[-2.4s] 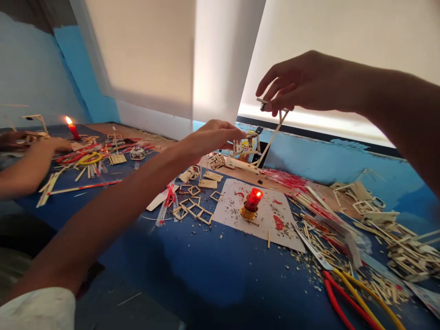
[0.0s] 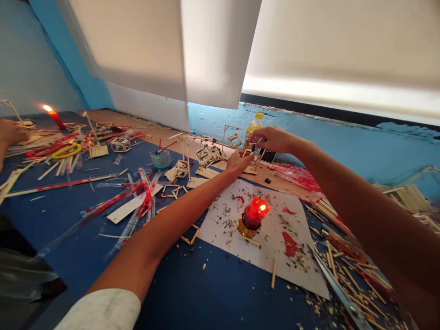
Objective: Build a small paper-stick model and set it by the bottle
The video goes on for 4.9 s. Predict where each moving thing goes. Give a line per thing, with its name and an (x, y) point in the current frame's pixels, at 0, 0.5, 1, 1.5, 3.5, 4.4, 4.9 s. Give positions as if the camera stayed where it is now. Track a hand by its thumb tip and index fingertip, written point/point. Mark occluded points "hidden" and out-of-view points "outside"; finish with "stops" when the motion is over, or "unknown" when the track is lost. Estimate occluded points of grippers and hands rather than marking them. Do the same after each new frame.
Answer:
black smartphone: (269, 154) (269, 154) (269, 154) (269, 154) (269, 154) (269, 154) (267, 138)
right hand: (254, 148)/(250, 145) (255, 149)/(250, 145) (279, 122)/(283, 120) (278, 139)/(284, 137) (253, 163)/(253, 161) (259, 159)/(260, 156) (268, 144)/(274, 141)

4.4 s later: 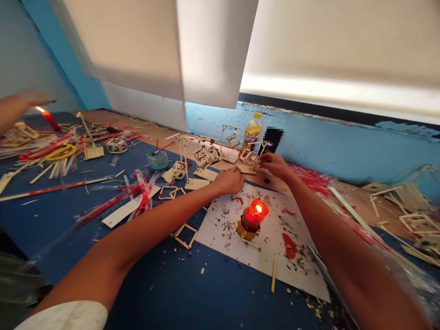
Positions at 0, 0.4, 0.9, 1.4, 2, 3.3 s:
black smartphone: (271, 142) (266, 140) (268, 136) (312, 127) (366, 142) (364, 148)
left hand: (245, 182)/(243, 174) (241, 195)/(242, 187) (235, 202)/(238, 193) (242, 181)/(241, 174) (243, 172)/(241, 166) (241, 171)/(237, 166)
right hand: (258, 159)/(259, 157) (267, 144)/(273, 141) (268, 141)/(277, 138) (286, 141)/(327, 119) (307, 153)/(355, 130) (305, 157)/(354, 130)

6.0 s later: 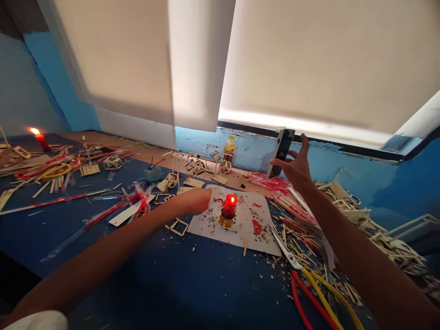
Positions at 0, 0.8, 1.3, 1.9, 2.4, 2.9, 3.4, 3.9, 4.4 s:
black smartphone: (280, 153) (244, 241) (250, 269) (248, 274) (248, 277) (248, 282) stops
right hand: (270, 161)/(301, 135) (269, 284)/(302, 232) (275, 313)/(318, 280) (279, 300)/(306, 277) (277, 299)/(303, 278) (275, 302)/(298, 279) (276, 303)/(298, 281) (276, 304)/(300, 285) (274, 302)/(305, 280)

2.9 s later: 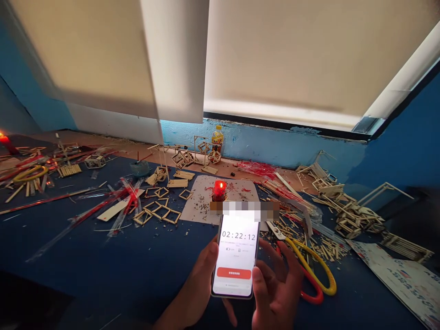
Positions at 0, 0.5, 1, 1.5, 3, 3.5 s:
right hand: (259, 265)/(279, 245) (260, 265)/(279, 246) (260, 267)/(280, 249) (258, 264)/(283, 242) (239, 288)/(274, 256) (262, 294)/(280, 257)

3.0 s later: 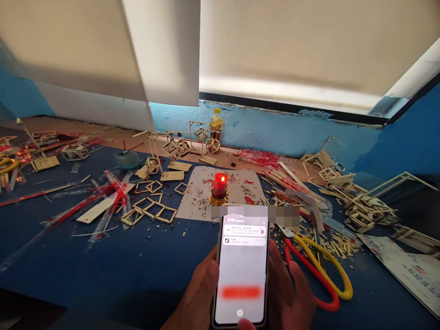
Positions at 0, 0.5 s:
right hand: (247, 305)/(289, 266) (277, 317)/(294, 266)

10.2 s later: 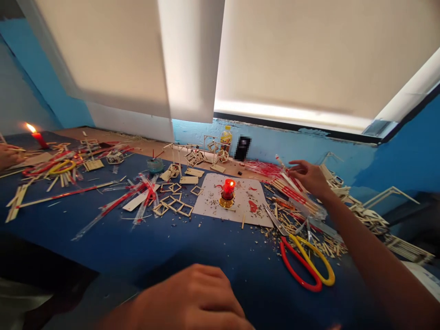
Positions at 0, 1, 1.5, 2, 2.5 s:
right hand: (286, 172)/(286, 167) (211, 140)/(203, 134) (222, 138)/(214, 139) unknown

